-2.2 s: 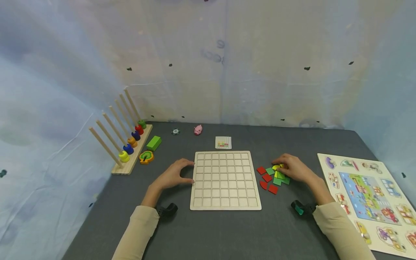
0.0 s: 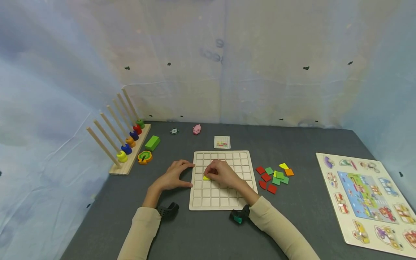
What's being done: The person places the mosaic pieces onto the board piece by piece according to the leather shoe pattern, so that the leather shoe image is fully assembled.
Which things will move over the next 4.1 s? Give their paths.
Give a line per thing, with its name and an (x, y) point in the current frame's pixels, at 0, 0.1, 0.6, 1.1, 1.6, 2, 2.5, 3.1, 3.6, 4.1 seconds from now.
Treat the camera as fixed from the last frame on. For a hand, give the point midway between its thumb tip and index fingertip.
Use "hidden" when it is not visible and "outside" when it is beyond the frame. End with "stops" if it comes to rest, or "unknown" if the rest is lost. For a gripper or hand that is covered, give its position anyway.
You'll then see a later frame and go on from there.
yellow rounded mosaic tile: (283, 166) (283, 166) (283, 166) (283, 165) (283, 165) (281, 164) (262, 160) (225, 174) (222, 175) (221, 177)
right hand: (203, 176) (203, 175) (225, 164) (266, 161) (282, 166) (280, 165) (258, 160) (223, 171) (219, 172) (219, 175)

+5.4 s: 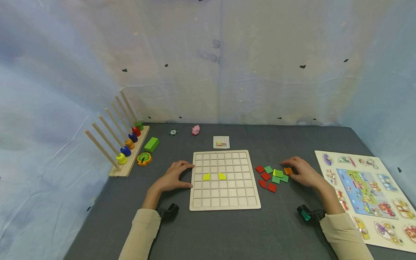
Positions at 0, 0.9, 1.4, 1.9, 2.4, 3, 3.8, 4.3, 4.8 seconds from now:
orange square mosaic tile: (288, 170) (247, 170) (212, 184) (206, 185) stops
yellow square mosaic tile: (274, 173) (274, 173) (274, 173) (274, 173) (274, 173) (274, 173) (275, 172) (276, 172) (266, 165)
right hand: (284, 170) (243, 171) (210, 186) (205, 190) (204, 187) (235, 170) (269, 171) (273, 173) (262, 167)

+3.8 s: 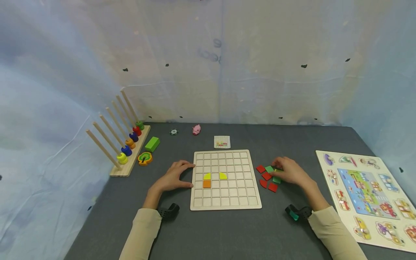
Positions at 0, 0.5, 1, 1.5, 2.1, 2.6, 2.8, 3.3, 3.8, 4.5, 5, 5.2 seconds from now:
yellow square mosaic tile: (276, 172) (277, 172) (267, 165) (235, 174) (216, 185) stops
green square mosaic tile: (269, 169) (269, 169) (269, 169) (269, 169) (269, 169) (269, 169) (269, 169) (269, 169) (269, 169) (267, 167) (264, 163) (251, 167)
right hand: (270, 171) (274, 173) (263, 167) (231, 174) (213, 187) (213, 187) (213, 187) (227, 171) (254, 167) (264, 167) (261, 165) (249, 168)

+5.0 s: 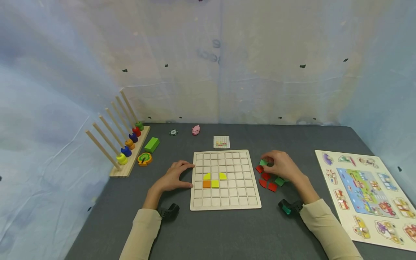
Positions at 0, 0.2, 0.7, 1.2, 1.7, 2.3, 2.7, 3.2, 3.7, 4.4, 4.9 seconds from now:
green square mosaic tile: (263, 163) (251, 167) (220, 184) (206, 194) stops
red square mosaic tile: (259, 169) (259, 169) (259, 169) (259, 169) (259, 169) (259, 169) (260, 169) (260, 169) (259, 168) (227, 183) (217, 194)
right hand: (260, 164) (248, 168) (217, 184) (206, 197) (205, 197) (223, 176) (245, 168) (255, 169) (256, 168) (225, 185) (216, 198)

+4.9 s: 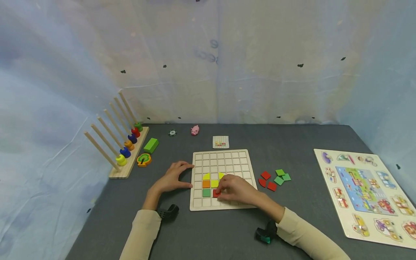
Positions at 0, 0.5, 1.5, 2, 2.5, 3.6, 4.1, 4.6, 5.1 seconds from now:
red square mosaic tile: (265, 176) (265, 176) (265, 176) (266, 174) (250, 175) (223, 192) stops
right hand: (215, 198) (213, 196) (257, 169) (260, 174) (247, 176) (222, 196) stops

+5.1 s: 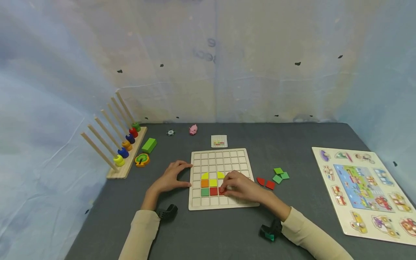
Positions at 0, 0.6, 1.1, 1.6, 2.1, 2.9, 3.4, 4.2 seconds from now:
lime green square mosaic tile: (278, 170) (278, 170) (278, 170) (279, 168) (258, 173) (232, 190) stops
right hand: (220, 195) (241, 176) (266, 168) (275, 170) (255, 175) (232, 194) (231, 195) (260, 176)

